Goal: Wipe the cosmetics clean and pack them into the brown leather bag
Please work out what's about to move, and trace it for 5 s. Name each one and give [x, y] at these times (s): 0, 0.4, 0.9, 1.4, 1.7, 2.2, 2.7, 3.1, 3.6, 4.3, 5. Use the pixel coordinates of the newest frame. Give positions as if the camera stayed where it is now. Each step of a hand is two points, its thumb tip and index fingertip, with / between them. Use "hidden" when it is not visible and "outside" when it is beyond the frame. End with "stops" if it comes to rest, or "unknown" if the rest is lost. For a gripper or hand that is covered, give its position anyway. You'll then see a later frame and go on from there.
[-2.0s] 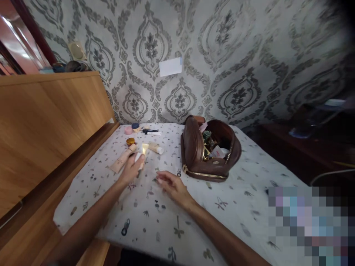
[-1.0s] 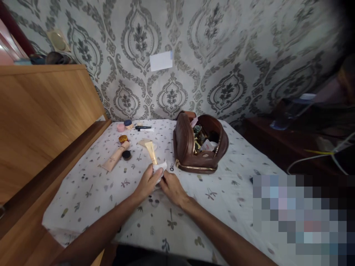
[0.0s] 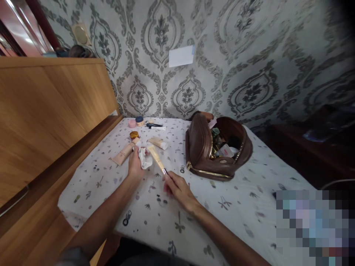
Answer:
slim cream tube with metallic cap: [158, 159] [158, 153] [154, 166] [154, 165] [159, 152] [158, 161] [174, 173] [169, 170] stops
white wipe: [145, 158] [162, 164] [149, 164] [148, 163] [164, 168] [147, 161] [163, 166] [155, 166] [156, 167] [153, 169] [152, 172]
left hand: [139, 143]/[145, 148] [168, 160]/[172, 169] [147, 146]/[150, 158] [141, 145]/[149, 155] [168, 161]/[169, 169] [149, 146]/[148, 153] [169, 165]/[166, 173] [161, 156]/[164, 155] [161, 157]/[157, 164] [162, 158]/[158, 164] [163, 162]/[163, 153]
right hand: [163, 175]/[164, 183] [167, 171]/[165, 181] [163, 176]/[159, 184] [160, 179]/[161, 179] [168, 172]/[166, 177] [172, 168]/[171, 168] [175, 165]/[173, 168] [167, 170]/[166, 175] [167, 173]/[165, 174] [168, 174]/[165, 169] [169, 172]/[165, 169]

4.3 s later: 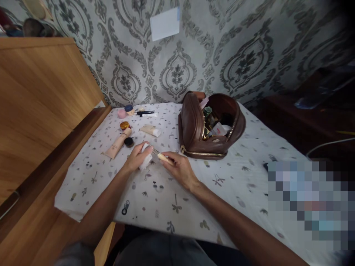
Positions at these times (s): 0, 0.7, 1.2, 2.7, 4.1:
white wipe: [146, 158] [145, 161] [146, 159] [143, 146] [155, 153]
left hand: [153, 146]/[150, 152] [155, 150]/[154, 140] [155, 149]/[153, 148] [137, 137]/[141, 136] [163, 153]/[162, 148]
right hand: [162, 160]/[158, 157] [162, 159]/[159, 156] [160, 160]/[158, 161] [163, 153]/[165, 160] [163, 162]/[161, 161]

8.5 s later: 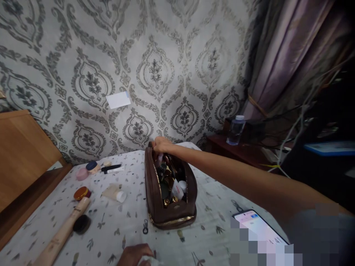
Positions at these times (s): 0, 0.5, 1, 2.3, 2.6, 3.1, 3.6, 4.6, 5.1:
white wipe: hidden hidden hidden hidden hidden [105, 236] [125, 257] [90, 247] [96, 246]
slim black tube with silver cap: [112, 168] [112, 168] [112, 168] [108, 169] [107, 168] [121, 228] outside [112, 256] [112, 252]
right hand: [157, 152]/[155, 150] [152, 152]/[154, 149] [156, 150]/[155, 150] [122, 259]/[113, 257] [125, 255]/[115, 254] [129, 234]/[131, 220] [123, 262]/outside [119, 263]/[120, 250] [123, 254]/[122, 248]

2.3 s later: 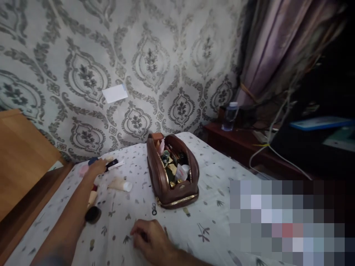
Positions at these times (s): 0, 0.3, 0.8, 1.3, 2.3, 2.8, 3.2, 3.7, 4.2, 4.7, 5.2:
white wipe: hidden hidden [120, 220] [141, 235] [107, 231] [112, 229] [111, 233] [112, 235] [110, 237] [109, 233] [110, 242]
slim black tube with silver cap: [112, 163] [110, 163] [134, 211] [111, 256] [130, 234] [130, 230] [134, 233] [132, 233] [137, 226] [136, 226] [135, 229]
left hand: [109, 166]/[107, 164] [104, 168]/[103, 167] [122, 221]/[126, 208] [140, 233]/[141, 222] [113, 205]/[117, 212] [115, 205]/[123, 210] [116, 216]/[121, 213] [116, 213]/[117, 220] [118, 220]/[121, 212] [111, 212]/[115, 206] [115, 216]/[117, 221]
right hand: [137, 238]/[128, 237] [140, 234]/[131, 234] [142, 215]/[142, 204] [139, 238]/[142, 245] [137, 240]/[135, 229] [140, 231]/[138, 228] [140, 224]/[144, 238] [143, 236]/[136, 226] [146, 229]/[138, 219] [144, 230]/[138, 218] [144, 231]/[137, 220]

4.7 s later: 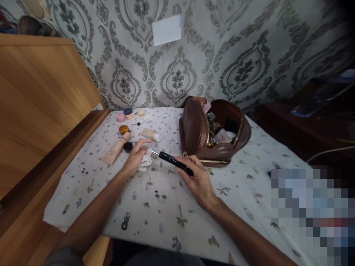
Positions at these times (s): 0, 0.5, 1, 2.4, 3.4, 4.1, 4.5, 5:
white wipe: [145, 160] [148, 165] [148, 164] [149, 147] [161, 164] [162, 170] [157, 165] [166, 177]
slim black tube with silver cap: [174, 161] [172, 162] [175, 160] [171, 163] [171, 160] [169, 166] [167, 165] [167, 160]
left hand: [149, 148]/[151, 146] [154, 150]/[153, 155] [156, 155]/[157, 144] [148, 144]/[151, 141] [163, 157]/[159, 157] [165, 156]/[160, 156] [158, 152]/[155, 155] [166, 158]/[172, 156]
right hand: [178, 167]/[173, 158] [177, 167]/[172, 159] [177, 166]/[174, 158] [177, 163]/[179, 176] [173, 168]/[171, 171] [174, 181]/[166, 161] [171, 180]/[167, 160] [167, 176]/[163, 177]

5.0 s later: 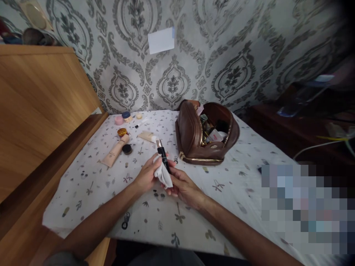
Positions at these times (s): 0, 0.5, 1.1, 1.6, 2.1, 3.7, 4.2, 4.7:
white wipe: [163, 174] [160, 172] [143, 160] [162, 166] hidden hidden hidden [184, 163]
slim black tube with silver cap: [164, 159] [168, 167] [161, 157] [158, 153] [157, 153] [223, 88] [204, 109] hidden
left hand: [163, 156]/[169, 155] [165, 165]/[164, 172] [146, 145]/[142, 154] [169, 159]/[164, 159] unknown
right hand: [165, 173]/[161, 175] [173, 164]/[171, 163] [177, 162]/[177, 161] [171, 167]/[174, 168] [173, 166]/[167, 176] [230, 81]/[232, 84] [208, 106]/[204, 106] [223, 93]/[217, 92]

